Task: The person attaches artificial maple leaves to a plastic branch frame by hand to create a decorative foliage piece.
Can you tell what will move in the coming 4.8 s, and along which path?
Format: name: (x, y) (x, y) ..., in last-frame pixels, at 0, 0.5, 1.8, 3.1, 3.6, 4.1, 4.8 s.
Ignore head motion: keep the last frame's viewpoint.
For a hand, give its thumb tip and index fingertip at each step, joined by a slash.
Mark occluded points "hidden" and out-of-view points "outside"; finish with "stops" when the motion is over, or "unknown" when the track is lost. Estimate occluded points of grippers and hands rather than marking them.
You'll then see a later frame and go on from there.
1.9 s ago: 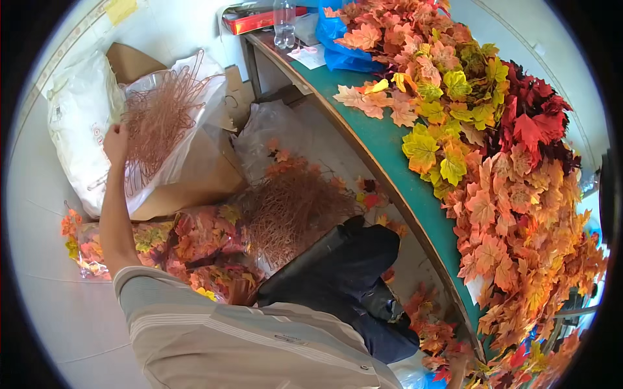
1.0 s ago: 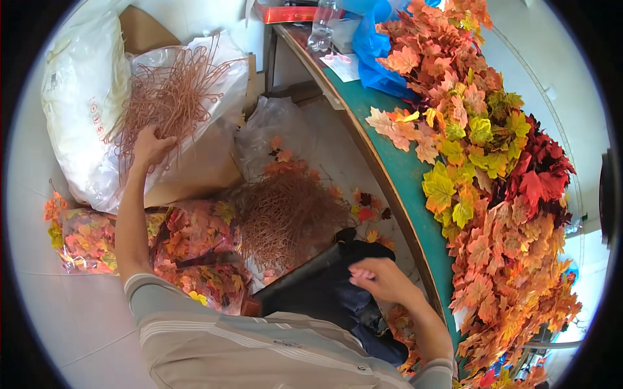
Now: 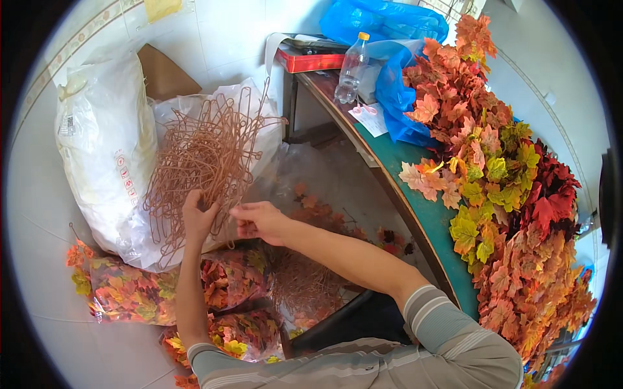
large bundle of brown plastic stems: (202, 160) (191, 160) (222, 177) stops
brown plastic branch frame with ring end: (230, 190) (314, 205) (349, 233) (452, 349) (458, 374) (476, 343) (474, 337)
small bunch of brown plastic stems: hidden hidden hidden (377, 284) (316, 64) (216, 152) hidden
left hand: (216, 198)/(209, 195) (191, 184)/(183, 184) (363, 246)/(364, 241) (401, 255)/(399, 259) (288, 95)/(276, 90) (220, 169)/(208, 145) (487, 320)/(486, 321)
right hand: (234, 206)/(232, 215) (334, 192)/(331, 207) (393, 303)/(396, 288) (465, 345)/(456, 357) (480, 355)/(471, 367) (481, 342)/(472, 357) (471, 341)/(458, 350)

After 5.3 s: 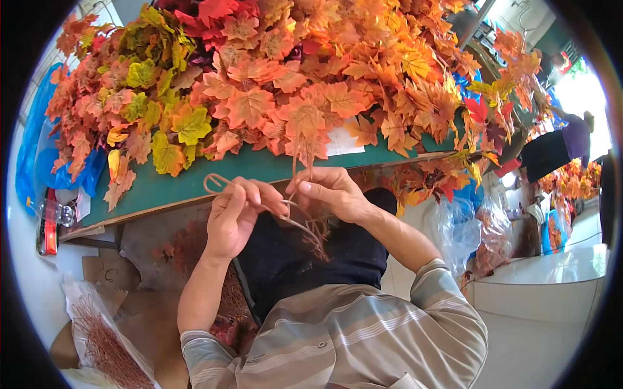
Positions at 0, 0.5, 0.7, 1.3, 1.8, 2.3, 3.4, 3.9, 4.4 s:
brown plastic branch frame with ring end: (284, 214) (285, 212) (289, 195) (290, 213) (298, 225) (305, 236) (344, 245) (300, 251) (291, 223)
left hand: (240, 184)/(261, 200) (259, 179)/(267, 194) (253, 172)/(263, 184) (239, 171)/(255, 189) (144, 205)/(151, 225) (140, 219)/(147, 232) (312, 247)/(313, 244) (293, 256)/(290, 253) (153, 252)/(153, 257)
right hand: (304, 184)/(293, 192) (296, 205)/(293, 198) (293, 188)/(291, 185) (296, 190)/(293, 195) (450, 155)/(454, 180) (454, 177)/(460, 201) (415, 199)/(397, 211) (301, 245)/(294, 254) (399, 202)/(415, 211)

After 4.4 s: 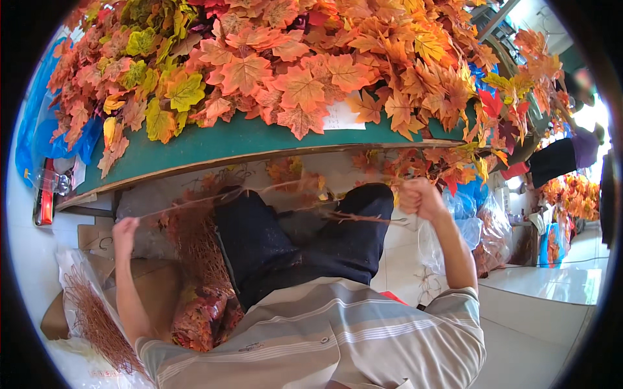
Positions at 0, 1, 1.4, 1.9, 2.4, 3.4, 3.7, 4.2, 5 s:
brown plastic branch frame with ring end: (282, 196) (325, 213) (300, 205) (276, 238) (218, 224) (264, 203) (263, 189) (240, 186) (276, 163)
coral-orange maple leaf sprig: hidden hidden hidden hidden hidden (302, 89) (302, 89) (302, 78) (298, 193)
left hand: (144, 219)/(143, 224) (318, 215)/(314, 201) (232, 179)/(233, 181) (105, 225)/(107, 230) (116, 222)/(122, 220) (262, 193)/(269, 185) (258, 185)/(265, 176) (232, 172)/(241, 160) (277, 176)/(279, 169)
right hand: (399, 187)/(415, 198) (332, 171)/(343, 188) (362, 176)/(375, 195) (431, 166)/(438, 181) (330, 162)/(333, 168) (278, 220)/(280, 219) (292, 200)/(290, 195) (335, 79)/(334, 72) (297, 186)/(294, 180)

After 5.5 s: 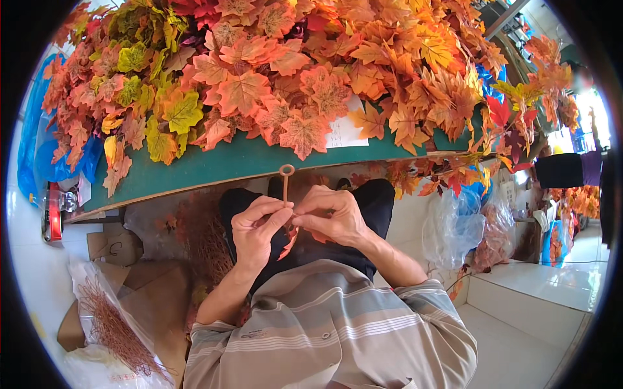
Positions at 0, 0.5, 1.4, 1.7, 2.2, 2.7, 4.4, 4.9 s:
brown plastic branch frame with ring end: (285, 199) (288, 206) (292, 212) (282, 205) (211, 204) (212, 218) (249, 195) (258, 198)
coral-orange maple leaf sprig: (300, 236) (301, 241) (299, 248) (297, 237) (219, 217) (198, 191) (264, 173) (269, 180)
yellow-green maple leaf sprig: (183, 111) (183, 111) (183, 111) (183, 111) (184, 129) (183, 122) (284, 230) (287, 232)
left hand: (286, 212)/(287, 204) (287, 217)/(289, 208) (290, 221)/(297, 215) (283, 228)/(281, 225) (214, 219)/(217, 206) (199, 212)/(198, 199) (247, 203)/(253, 198) (258, 209)/(262, 204)
right hand: (297, 220)/(298, 215) (299, 226)/(300, 221) (299, 224)/(302, 221) (283, 209)/(285, 210) (169, 123)/(169, 117) (165, 115)/(168, 110) (270, 213)/(270, 207) (270, 211)/(271, 207)

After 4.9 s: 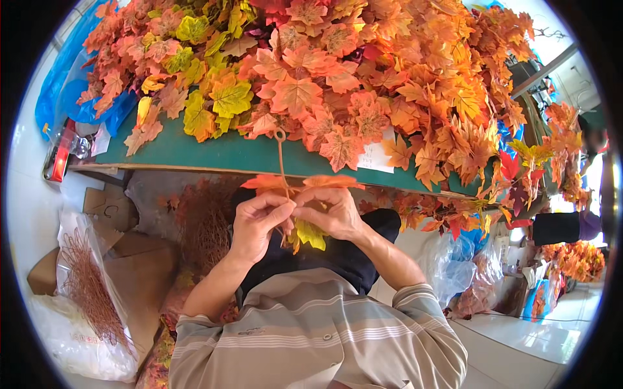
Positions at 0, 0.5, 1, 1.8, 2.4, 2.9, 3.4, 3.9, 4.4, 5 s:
brown plastic branch frame with ring end: (288, 196) (285, 204) (298, 205) (292, 217) (305, 217) (303, 229) (288, 217) (283, 216) (283, 212) (285, 185)
coral-orange maple leaf sprig: (302, 182) (300, 191) (309, 188) (303, 196) (323, 191) (330, 209) (314, 207) (309, 201) (306, 197) (296, 157)
yellow-green maple leaf sprig: (306, 234) (308, 244) (314, 241) (312, 243) (315, 233) (294, 222) (280, 210) (275, 206) (272, 205) (256, 184)
orange maple leaf sprig: hidden hidden hidden hidden hidden hidden hidden hidden (463, 110) (349, 240)
left hand: (286, 207)/(290, 202) (284, 214)/(288, 211) (288, 223)/(290, 222) (294, 235)/(299, 239) (294, 230)/(304, 233) (295, 239)/(303, 241) (288, 236)/(294, 241) (285, 231)/(294, 232) (284, 227)/(293, 229) (294, 204)/(299, 199)
right hand: (295, 211)/(297, 208) (295, 221)/(295, 217) (304, 210)/(304, 212) (301, 221)/(302, 216) (315, 211)/(312, 213) (441, 169)/(439, 161) (442, 116)/(447, 122) (448, 114)/(447, 115) (461, 108)/(460, 108) (381, 219)/(381, 210)

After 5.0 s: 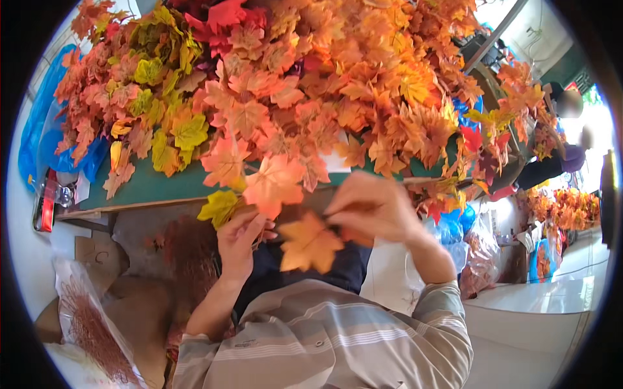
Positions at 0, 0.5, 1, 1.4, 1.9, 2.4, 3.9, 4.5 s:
brown plastic branch frame with ring end: (247, 202) (267, 204) (277, 207) (282, 210) (283, 217) (283, 218) (299, 238) (278, 269)
coral-orange maple leaf sprig: (253, 175) (271, 188) (281, 191) (286, 192) (290, 194) (291, 196) (319, 204) (272, 219)
yellow-green maple leaf sprig: (222, 206) (236, 213) (243, 215) (246, 216) (246, 216) (247, 217) (278, 217) (266, 248)
orange maple leaf sprig: (313, 242) (282, 261) (286, 264) (289, 264) (286, 268) (285, 269) (308, 260) (292, 283)
left hand: (259, 218)/(264, 214) (271, 231)/(274, 223) (279, 234)/(283, 226) (284, 235)/(286, 228) (282, 236)/(284, 228) (281, 238)/(285, 231) (267, 258)/(274, 254) (253, 293)/(268, 298)
right hand: (340, 216)/(338, 208) (291, 232)/(286, 220) (294, 233)/(292, 223) (295, 242)/(296, 225) (291, 244)/(292, 221) (292, 244)/(294, 224) (310, 235)/(312, 218) (289, 258)/(291, 256)

